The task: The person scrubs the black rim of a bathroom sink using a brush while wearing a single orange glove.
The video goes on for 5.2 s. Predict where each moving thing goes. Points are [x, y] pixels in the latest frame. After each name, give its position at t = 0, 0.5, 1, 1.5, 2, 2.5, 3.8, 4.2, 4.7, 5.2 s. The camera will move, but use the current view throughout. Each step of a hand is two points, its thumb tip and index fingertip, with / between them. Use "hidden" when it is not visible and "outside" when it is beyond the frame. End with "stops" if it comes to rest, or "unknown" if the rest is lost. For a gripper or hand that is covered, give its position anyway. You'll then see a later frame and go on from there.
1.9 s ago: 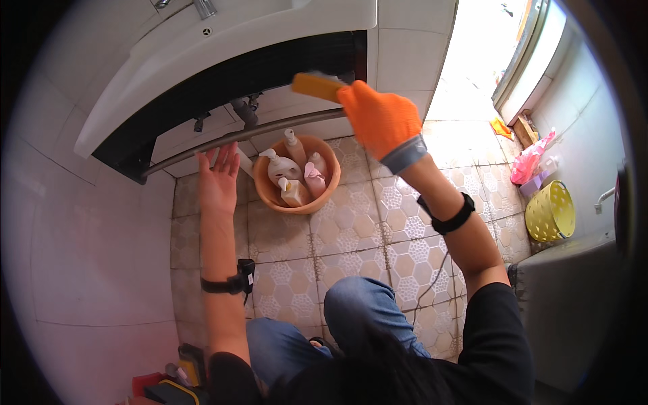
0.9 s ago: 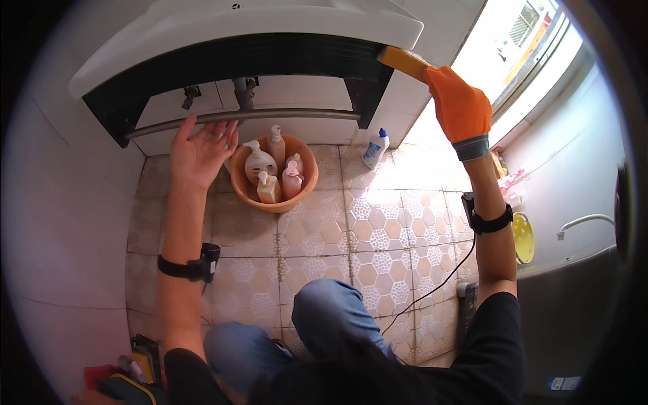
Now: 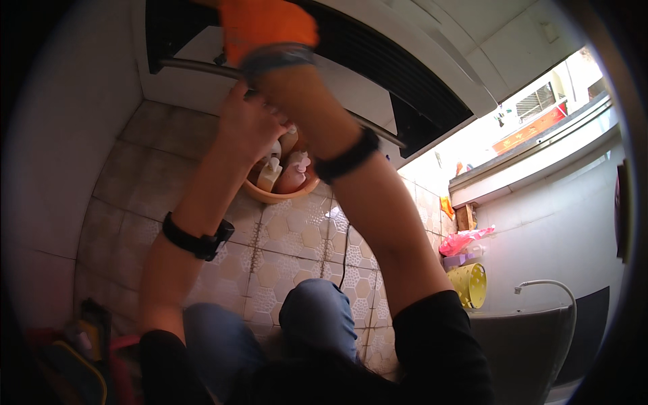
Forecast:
yellow scrub brush with red handle: [211, 3] [391, 96] [253, 30] [434, 127] [420, 108] [402, 91] [294, 46] [194, 22] [189, 23] [156, 64]
left hand: [251, 77]/[281, 84] [242, 87]/[285, 91] [250, 87]/[283, 93] [239, 81]/[284, 89] [247, 80]/[286, 87] [247, 82]/[285, 88] [185, 115]/[211, 109] [190, 110]/[209, 105] [159, 106]/[174, 100] [143, 80]/[165, 78]
right hand: [235, 13]/[245, 12] [401, 120]/[403, 115] [274, 71]/[270, 56] [438, 141]/[441, 143] [425, 130]/[429, 127] [423, 121]/[427, 120] [315, 80]/[306, 63] [224, 43]/[218, 31] [214, 46]/[206, 31] [168, 99]/[179, 88]

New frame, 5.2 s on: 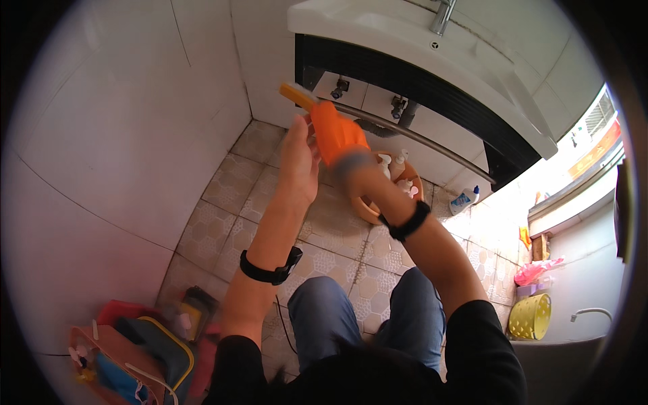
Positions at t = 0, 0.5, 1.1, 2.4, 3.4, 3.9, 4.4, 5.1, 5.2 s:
yellow scrub brush with red handle: [303, 99] [270, 107] [294, 68] [454, 126] [500, 161] [506, 160] [506, 163] [439, 128] [393, 107]
left hand: [305, 115]/[317, 114] [285, 119]/[285, 125] [300, 67]/[281, 68] [450, 129]/[442, 124] [497, 166]/[492, 161] [497, 161]/[493, 158] [498, 165]/[492, 162] [439, 131]/[424, 131] [396, 112]/[375, 113]
right hand: [317, 131]/[325, 123] [366, 190]/[352, 173] [434, 238]/[429, 228] [446, 243]/[444, 232] [468, 242]/[468, 233] stops

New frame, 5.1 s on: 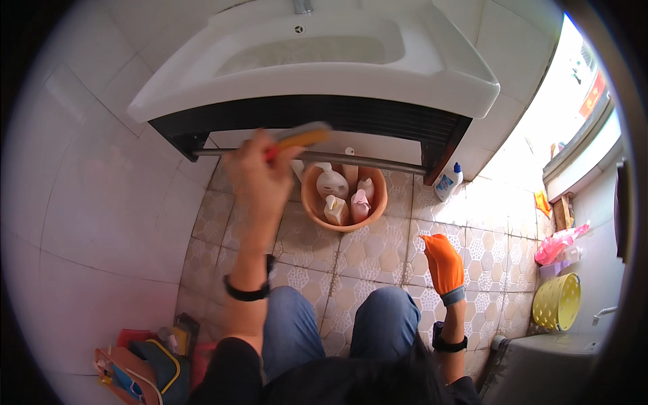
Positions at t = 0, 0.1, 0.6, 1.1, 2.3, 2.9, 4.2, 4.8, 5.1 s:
yellow scrub brush with red handle: [298, 141] [244, 141] [290, 129] [170, 139] [184, 145] [181, 146] [186, 145] [198, 143] [197, 142]
left hand: [300, 144]/[273, 157] [248, 145]/[224, 158] [297, 133]/[266, 142] [173, 141]/[169, 156] [187, 140]/[199, 151] [177, 141]/[193, 149] [189, 144]/[201, 157] [197, 144]/[205, 161] [202, 146]/[207, 161]
right hand: [427, 251]/[425, 240] [429, 250]/[426, 241] [407, 249]/[402, 239] [419, 253]/[411, 242] [403, 247]/[397, 237] [397, 246]/[390, 235] [395, 247]/[387, 236] [388, 246]/[383, 237] [387, 246]/[381, 237]

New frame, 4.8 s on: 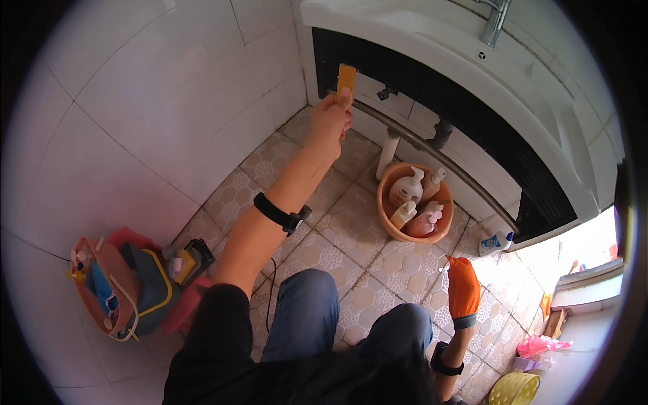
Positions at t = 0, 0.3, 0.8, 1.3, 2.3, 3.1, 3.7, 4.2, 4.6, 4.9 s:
yellow scrub brush with red handle: [345, 83] [346, 82] [330, 80] [376, 100] [373, 97] [328, 75] [333, 68] [339, 67] [319, 62] [339, 66]
left hand: [344, 83]/[342, 104] [348, 88]/[345, 106] [338, 86]/[338, 100] [373, 99]/[370, 112] [371, 100]/[369, 115] [327, 79]/[317, 85] [332, 70]/[321, 66] [345, 70]/[331, 67] [325, 65]/[311, 62] [342, 67]/[329, 63]
right hand: [452, 272]/[452, 262] [451, 272]/[451, 261] [451, 272]/[449, 259] [454, 277]/[452, 265] [452, 275]/[451, 264] [458, 283]/[455, 271] [460, 289]/[458, 277] [453, 284]/[450, 272] [453, 286]/[450, 273] [459, 288]/[457, 275]

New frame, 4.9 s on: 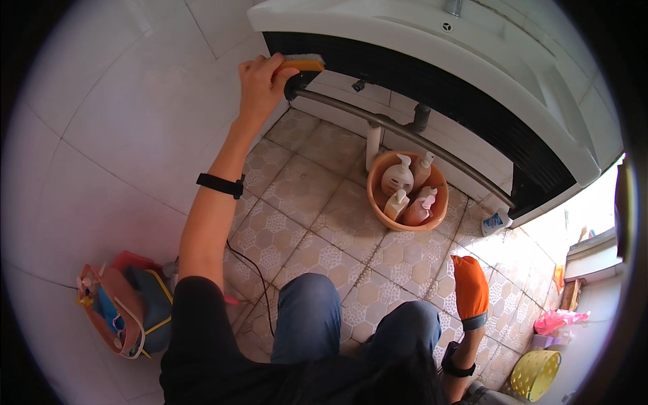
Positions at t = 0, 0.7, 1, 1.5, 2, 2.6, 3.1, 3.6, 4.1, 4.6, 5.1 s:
yellow scrub brush with red handle: [298, 65] [332, 73] [348, 73] [361, 82] [322, 70] [305, 66] [316, 73] [302, 67] [302, 66] [334, 72] [359, 79]
left hand: [301, 66]/[288, 64] [329, 77]/[319, 73] [335, 76]/[324, 68] [350, 82]/[337, 78] [327, 73]/[315, 67] [306, 71]/[294, 68] [311, 74]/[300, 67] [303, 71]/[291, 64] [307, 68]/[295, 62] [321, 73]/[309, 65] [337, 77]/[329, 67]
right hand: [459, 274]/[455, 260] [458, 273]/[455, 258] [463, 270]/[460, 258] [464, 270]/[461, 257] [460, 267]/[457, 255] [463, 268]/[459, 254] [458, 257]/[454, 244] [456, 255]/[450, 242] stops

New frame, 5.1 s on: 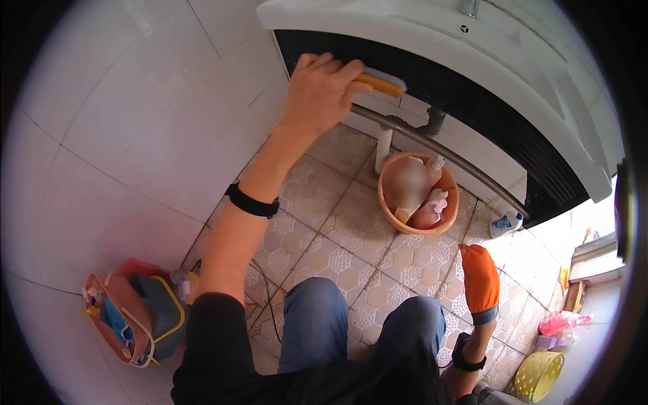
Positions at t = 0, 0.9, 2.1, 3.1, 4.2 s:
yellow scrub brush with red handle: [377, 82] [464, 126] [547, 202] [423, 122] [428, 22]
left hand: [354, 79]/[345, 68] [439, 122]/[431, 115] [518, 187]/[524, 183] [420, 131]/[404, 122] [413, 20]/[413, 16]
right hand: [468, 264]/[464, 249] [486, 275]/[485, 261] [498, 280]/[500, 264] [505, 286]/[506, 270] [520, 299]/[522, 285]

